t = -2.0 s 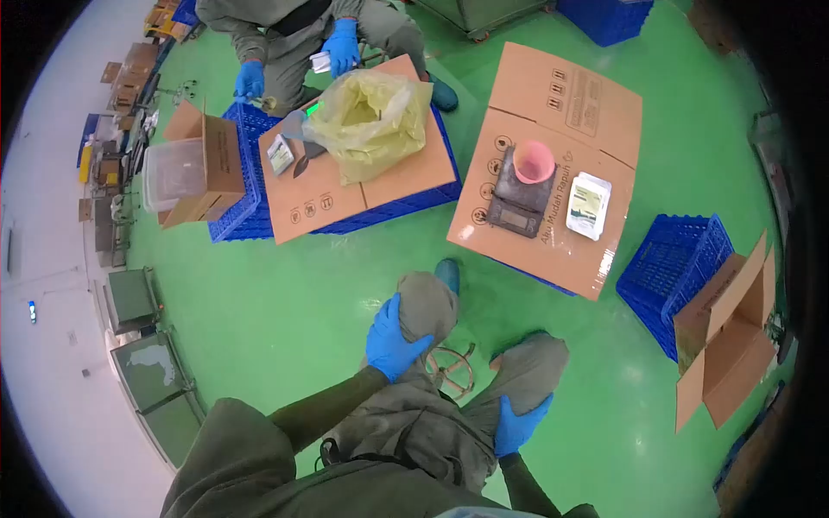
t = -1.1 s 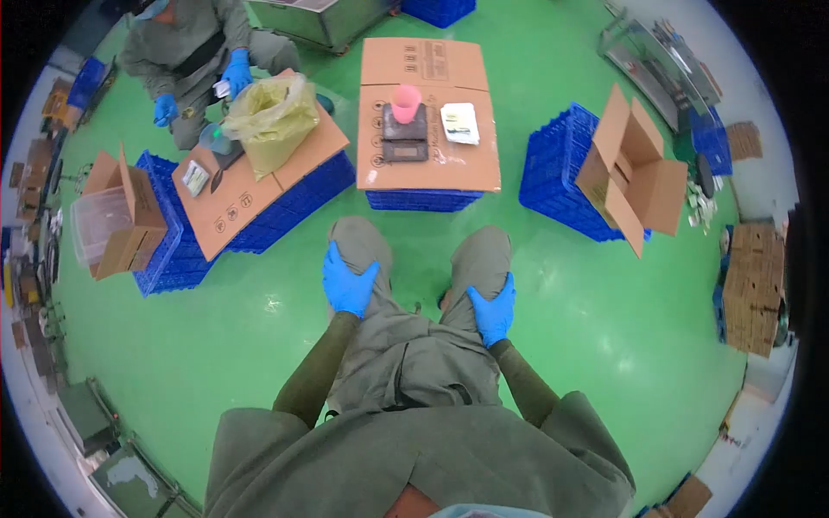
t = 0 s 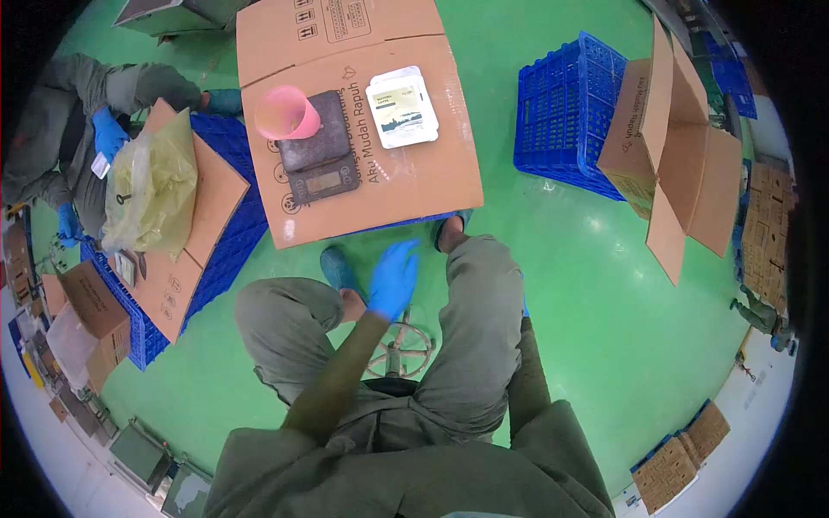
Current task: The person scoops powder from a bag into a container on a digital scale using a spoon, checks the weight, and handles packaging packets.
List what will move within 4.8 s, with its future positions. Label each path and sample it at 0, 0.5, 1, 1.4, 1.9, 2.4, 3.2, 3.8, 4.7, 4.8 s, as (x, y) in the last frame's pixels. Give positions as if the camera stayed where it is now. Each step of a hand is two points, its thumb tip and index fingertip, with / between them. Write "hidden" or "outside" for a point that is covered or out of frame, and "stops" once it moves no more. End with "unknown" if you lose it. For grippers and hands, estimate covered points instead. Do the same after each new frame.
blue plastic crate: (567, 114) (567, 114) (567, 114) (565, 109) (561, 116) (537, 252) (541, 297) (534, 283) (496, 263) (488, 272)
open cardboard box: (671, 149) (671, 149) (671, 149) (671, 149) (678, 162) (651, 291) (610, 343) (610, 335) (584, 318) (577, 327)
left hand: (414, 259)/(413, 243) (449, 264)/(444, 270) (423, 256)/(414, 256) (401, 295)/(394, 291) (394, 321)/(387, 315) (397, 370)/(388, 364) (414, 383)/(413, 374) (351, 364)/(348, 354) (345, 341)/(341, 332) (342, 332)/(339, 323)
right hand: (508, 271)/(499, 263) (499, 270)/(492, 266) (495, 221)/(491, 226) (593, 172)/(583, 169) (599, 194)/(594, 189) (569, 347)/(571, 335) (529, 371)/(529, 359) (522, 352)/(522, 340) (521, 356)/(521, 350) (518, 364)/(519, 358)

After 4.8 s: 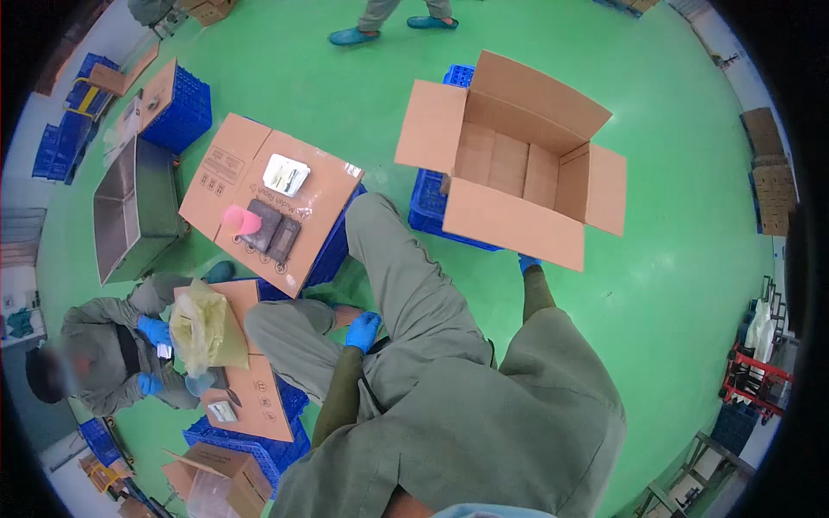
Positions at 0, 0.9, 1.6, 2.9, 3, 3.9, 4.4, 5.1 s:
blue plastic crate: (437, 205) (463, 152) stops
open cardboard box: (516, 162) (530, 182) (549, 161) (562, 169) stops
right hand: (524, 231)/(526, 230) (499, 252)/(509, 236) (445, 217)/(449, 188) (312, 263)/(303, 234) (327, 270)/(322, 241) unknown

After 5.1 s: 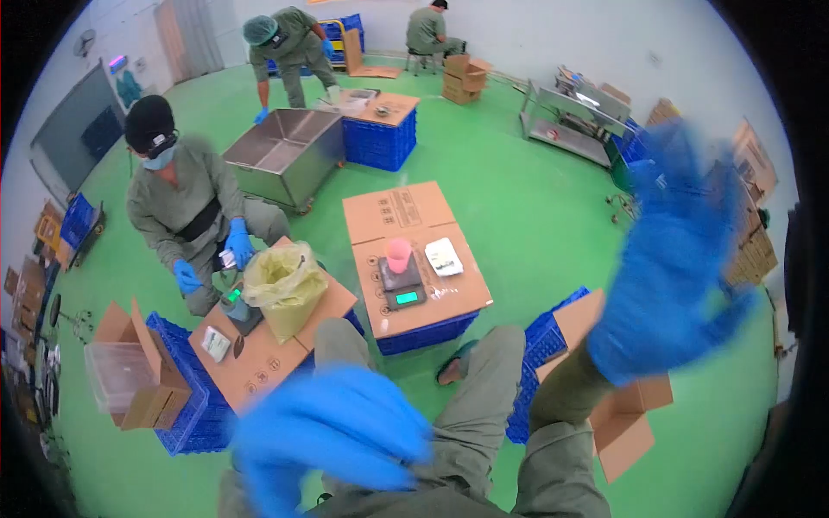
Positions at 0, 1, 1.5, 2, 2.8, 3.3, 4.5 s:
flattened cardboard sheet: (414, 255) (413, 256) (411, 260) (413, 260) (417, 275) (417, 269) (413, 265)
blue plastic crate: (425, 335) (430, 331) (425, 338) (443, 330) (426, 355) (404, 347) (326, 250)
black digital scale: (402, 282) (402, 282) (401, 282) (405, 283) (398, 299) stops
pink plastic cup: (398, 255) (398, 255) (395, 257) (399, 259) (397, 274) (397, 268) (397, 268)
left hand: outside/(399, 468) (383, 317)/(374, 320) (366, 301)/(373, 308) (373, 304)/(370, 309) (369, 311)/(356, 314) (374, 333)/(358, 334) (282, 301)/(281, 296)
right hand: (752, 288)/(705, 154) (488, 297)/(491, 301) (479, 309)/(476, 309) (480, 309)/(478, 312) (471, 344)/(464, 352) (428, 329)/(438, 312) (383, 309)/(392, 293)

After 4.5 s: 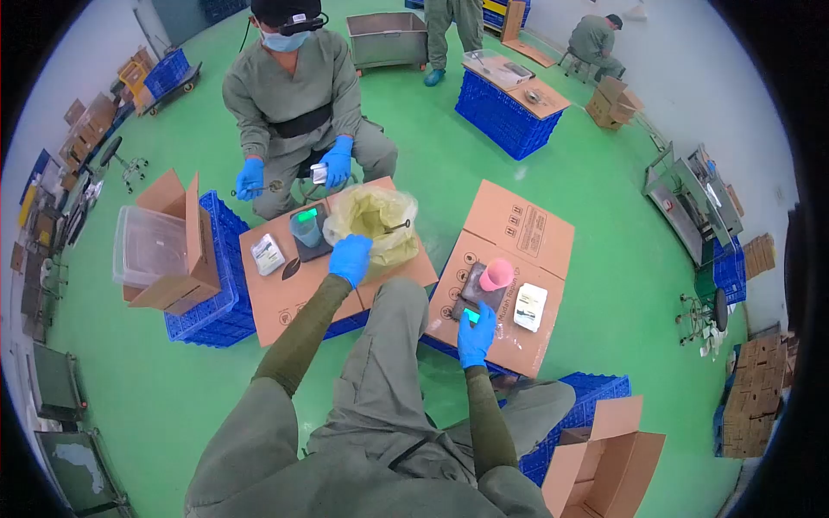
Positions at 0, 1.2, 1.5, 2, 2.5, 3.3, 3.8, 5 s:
long metal spoon: (398, 228) (381, 228) (385, 226) (388, 232) (384, 232) (387, 227) (377, 233) (386, 237)
left hand: (366, 254)/(367, 248) (409, 335)/(397, 338) (409, 335)/(395, 340) (326, 438)/(363, 448) (395, 434)/(406, 432) (379, 375)/(363, 384) (381, 371)/(365, 381) (378, 368)/(363, 379)
right hand: (466, 314)/(482, 302) (396, 229)/(404, 236) (402, 230)/(411, 238) (404, 244)/(406, 247) (404, 245)/(404, 245) (407, 246)/(407, 243) (381, 240)/(384, 242) (403, 244)/(403, 246)

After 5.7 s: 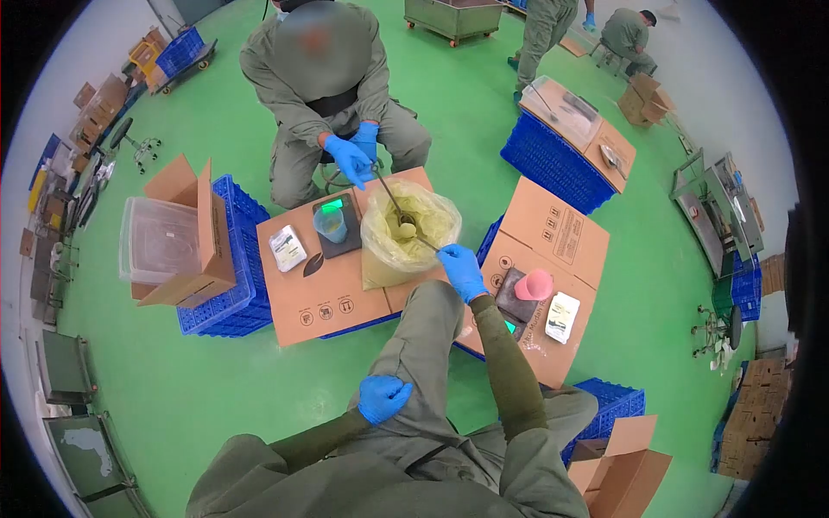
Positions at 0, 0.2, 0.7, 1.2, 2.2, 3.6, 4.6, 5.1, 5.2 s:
flattened cardboard sheet: (539, 277) (539, 277) (539, 277) (539, 277) (539, 277) (536, 282) (530, 291) (518, 326) (515, 329)
blue plastic crate: (490, 242) (490, 242) (490, 242) (490, 242) (490, 242) (490, 242) (492, 377) (481, 414) (475, 420)
long metal spoon: (425, 241) (424, 241) (423, 241) (424, 238) (557, 301) (506, 356) stops
black digital scale: (516, 304) (516, 304) (516, 304) (516, 304) (516, 304) (516, 304) (508, 316) (493, 351) (489, 356)
pink plastic cup: (534, 285) (534, 285) (534, 285) (534, 285) (534, 285) (534, 285) (529, 293) (516, 332) (512, 339)
left hand: (409, 387)/(394, 395) (410, 386)/(393, 395) (409, 386)/(394, 395) (410, 386)/(393, 396) (412, 385)/(394, 396) (488, 367)/(477, 362) (466, 320)/(459, 311) (446, 347)/(437, 333) (442, 351)/(434, 336)
right hand: (442, 253)/(442, 254) (442, 252)/(441, 253) (440, 252)/(440, 253) (444, 251)/(444, 251) (575, 323)/(574, 321) (580, 349)/(582, 349) (559, 372)/(553, 381) (527, 415)/(528, 424) (522, 421)/(521, 430)

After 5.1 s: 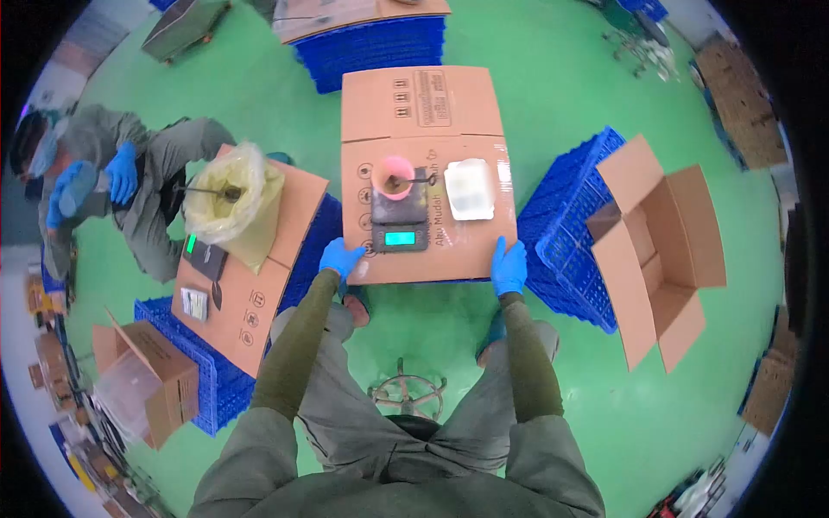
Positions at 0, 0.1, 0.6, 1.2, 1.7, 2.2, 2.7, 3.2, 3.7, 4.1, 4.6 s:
blue plastic crate: (570, 233) (570, 233) (570, 233) (568, 224) (573, 243) (548, 328) (542, 371) stops
open cardboard box: (655, 249) (655, 249) (655, 249) (649, 246) (654, 268) (620, 382) (594, 434) stops
flattened cardboard sheet: (426, 172) (427, 178) (428, 200) (434, 200) (436, 204) (435, 205) (435, 213) (439, 218) (447, 273) (449, 267) (440, 269)
blue plastic crate: (434, 281) (435, 292) (445, 318) (443, 315) (437, 316) (435, 312) (425, 312) (416, 325) (399, 373) (399, 361) hidden
stack of white packets: (469, 189) (469, 189) (469, 189) (469, 189) (469, 189) (469, 189) (469, 189) (469, 189) (469, 189) (463, 280) (510, 252)
black digital scale: (400, 214) (401, 221) (395, 241) (395, 242) (395, 242) (395, 242) (395, 242) (397, 245) (395, 280) stops
pink plastic cup: (394, 177) (394, 187) (392, 213) (394, 216) (394, 216) (394, 216) (394, 216) (402, 211) (409, 255) stops
left hand: (363, 250)/(349, 247) (363, 257)/(349, 252) (355, 270)/(343, 261) (353, 271)/(346, 252) (353, 274)/(346, 254) (354, 270)/(345, 250) (357, 270)/(348, 251) (355, 265)/(349, 245) (348, 269)/(343, 253) (346, 274)/(336, 254) (327, 322)/(336, 316)
right hand: (501, 239)/(515, 246) (501, 250)/(513, 259) (508, 270)/(510, 279) (580, 279)/(578, 270) (581, 318)/(591, 314) (546, 421)/(543, 420) (506, 330)/(519, 327) (494, 306)/(492, 313) (471, 346)/(496, 344) (457, 297)/(476, 296) (499, 269)/(524, 262)

